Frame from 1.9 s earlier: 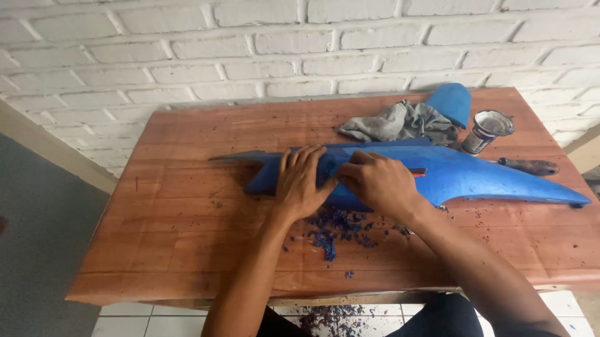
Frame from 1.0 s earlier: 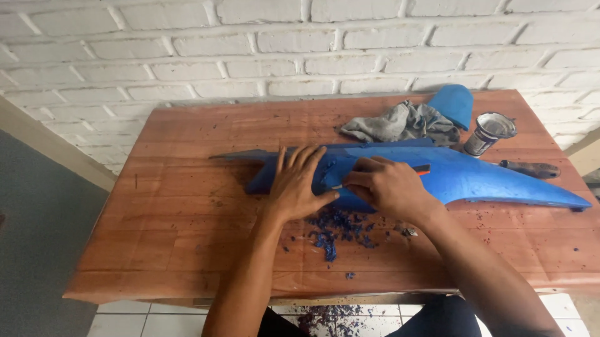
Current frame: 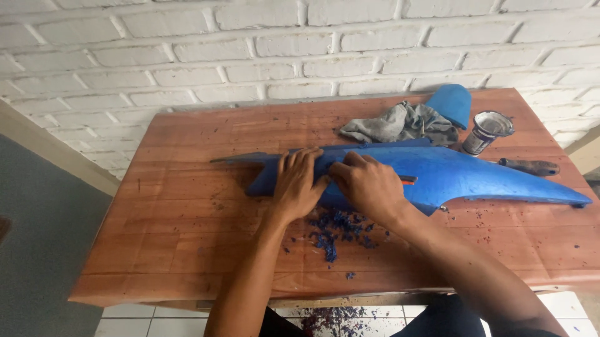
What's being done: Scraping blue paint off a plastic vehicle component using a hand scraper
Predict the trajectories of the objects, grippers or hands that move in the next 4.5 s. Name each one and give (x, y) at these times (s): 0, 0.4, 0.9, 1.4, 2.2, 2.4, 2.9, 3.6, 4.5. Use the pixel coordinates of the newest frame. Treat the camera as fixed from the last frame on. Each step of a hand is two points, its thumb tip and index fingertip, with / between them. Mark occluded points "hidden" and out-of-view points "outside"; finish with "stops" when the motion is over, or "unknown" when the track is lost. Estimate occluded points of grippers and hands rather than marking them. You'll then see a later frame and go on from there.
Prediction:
orange and black scraper knife: (376, 175) (375, 171) (406, 167) (386, 161) (388, 160) (383, 157) (381, 159) (378, 158) (371, 159)
left hand: (328, 179)/(321, 153) (327, 175)/(322, 156) (314, 148)/(307, 153) (344, 166)/(327, 151) (317, 151)/(317, 144) (341, 170)/(321, 151) (337, 163)/(321, 155) (336, 169)/(315, 156) (335, 171)/(312, 153)
right hand: (336, 173)/(334, 175) (339, 165)/(340, 166) (368, 164)/(367, 163) (352, 163)/(348, 161) (355, 166)/(353, 161) (352, 162)/(348, 161) (347, 159)/(344, 157) (344, 159)/(337, 160) (337, 163)/(335, 163)

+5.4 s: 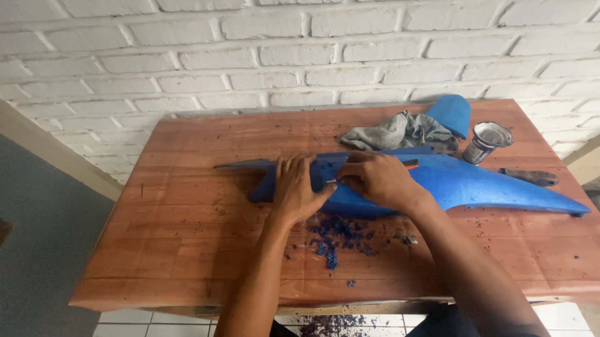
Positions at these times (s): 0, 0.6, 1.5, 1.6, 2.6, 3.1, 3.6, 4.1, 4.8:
orange and black scraper knife: (375, 172) (370, 169) (370, 170) (370, 170) (388, 165) (408, 163) (410, 163) (416, 161) (382, 181)
left hand: (337, 186)/(315, 157) (330, 183)/(314, 160) (325, 176)/(311, 163) (324, 175)/(310, 165) (332, 170)/(329, 166) (322, 172)/(323, 166) (334, 162)/(331, 159) (373, 207)/(363, 169) (325, 211)/(319, 157)
right hand: (344, 177)/(339, 178) (335, 170)/(331, 174) (332, 168)/(331, 171) (336, 166)/(334, 170) (353, 164)/(350, 162) (368, 154)/(366, 155) (370, 153)/(368, 154) (375, 148)/(379, 152) (347, 193)/(348, 190)

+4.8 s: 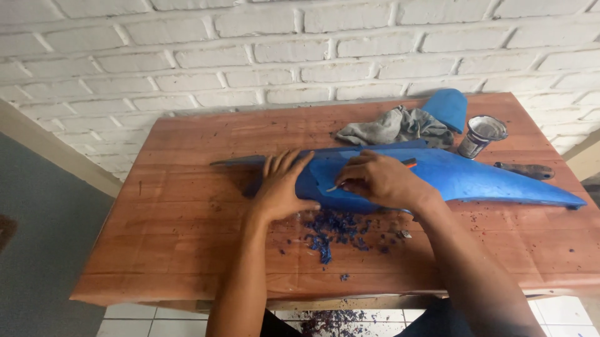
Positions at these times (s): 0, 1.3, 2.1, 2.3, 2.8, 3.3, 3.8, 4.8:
long blue plastic fairing panel: (425, 176) (423, 176) (421, 176) (422, 177) (423, 178) (440, 186) (455, 188) (460, 186)
orange and black scraper knife: (374, 176) (352, 173) (365, 179) (364, 179) (363, 173) (385, 186) (411, 194) (406, 197)
left hand: (319, 207)/(312, 152) (312, 200)/(306, 152) (322, 198)/(307, 154) (320, 193)/(308, 155) (315, 178)/(310, 157) (329, 216)/(330, 164) (361, 221)/(347, 165) (359, 197)/(347, 170)
right hand: (340, 188)/(340, 186) (318, 181)/(320, 184) (331, 188)/(331, 190) (330, 183)/(328, 186) (331, 169)/(330, 169) (349, 185)/(347, 183) (376, 207)/(376, 205) (370, 191)/(367, 191)

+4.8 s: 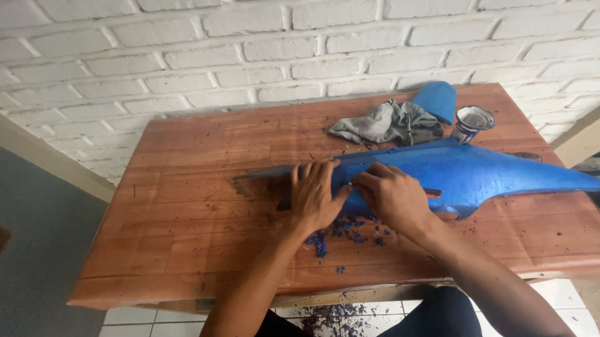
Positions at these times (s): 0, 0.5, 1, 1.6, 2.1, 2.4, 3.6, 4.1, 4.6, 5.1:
orange and black scraper knife: (397, 188) (400, 186) (396, 184) (393, 173) (390, 172) (401, 166) (393, 182) (395, 185) (397, 183) (387, 181)
left hand: (351, 191)/(338, 164) (354, 199)/(337, 159) (348, 186)/(336, 164) (343, 174)/(331, 162) (343, 176)/(346, 169) (337, 171)/(332, 168) (345, 195)/(337, 160) (352, 206)/(336, 159) stops
right hand: (361, 184)/(358, 185) (365, 190)/(361, 193) (358, 180)/(354, 178) (357, 167)/(358, 164) (353, 169)/(356, 171) (364, 164)/(363, 163) (356, 186)/(353, 191) (360, 194)/(360, 198) (361, 196)/(360, 198) (352, 186)/(351, 189)

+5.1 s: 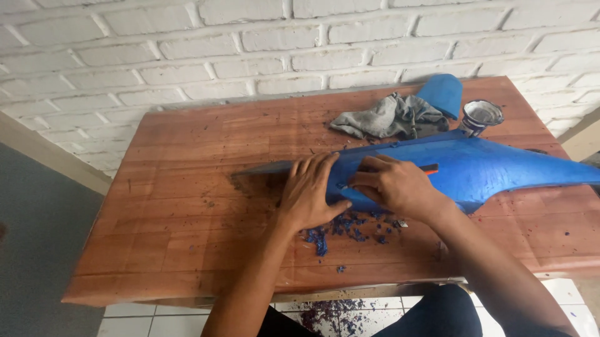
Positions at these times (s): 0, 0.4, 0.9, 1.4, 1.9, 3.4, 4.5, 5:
orange and black scraper knife: (391, 178) (408, 178) (393, 173) (379, 173) (396, 174) (386, 174) (383, 181) (384, 176)
left hand: (349, 202)/(337, 154) (350, 211)/(338, 156) (342, 213)/(335, 158) (339, 213)/(336, 158) (343, 213)/(335, 158) (340, 197)/(335, 157) (339, 204)/(331, 156) (324, 214)/(327, 156)
right hand: (355, 183)/(354, 186) (374, 199)/(371, 199) (359, 198)/(354, 200) (347, 193)/(344, 192) (363, 197)/(359, 197) (348, 185)/(344, 185) (348, 193)/(345, 196) (350, 188)/(343, 189)

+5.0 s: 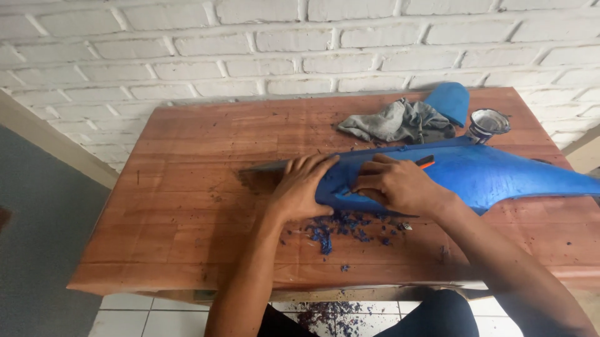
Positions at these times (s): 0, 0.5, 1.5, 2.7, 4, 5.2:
orange and black scraper knife: (393, 178) (383, 175) (374, 178) (382, 182) (418, 172) (404, 183)
left hand: (331, 214)/(337, 157) (327, 214)/(330, 158) (319, 213)/(327, 158) (337, 205)/(326, 157) (342, 173)/(343, 168) (357, 191)/(341, 154)
right hand: (358, 189)/(351, 190) (348, 193)/(348, 196) (343, 197)/(340, 198) (349, 192)/(347, 194) (379, 162)/(381, 164) (372, 185)/(369, 188)

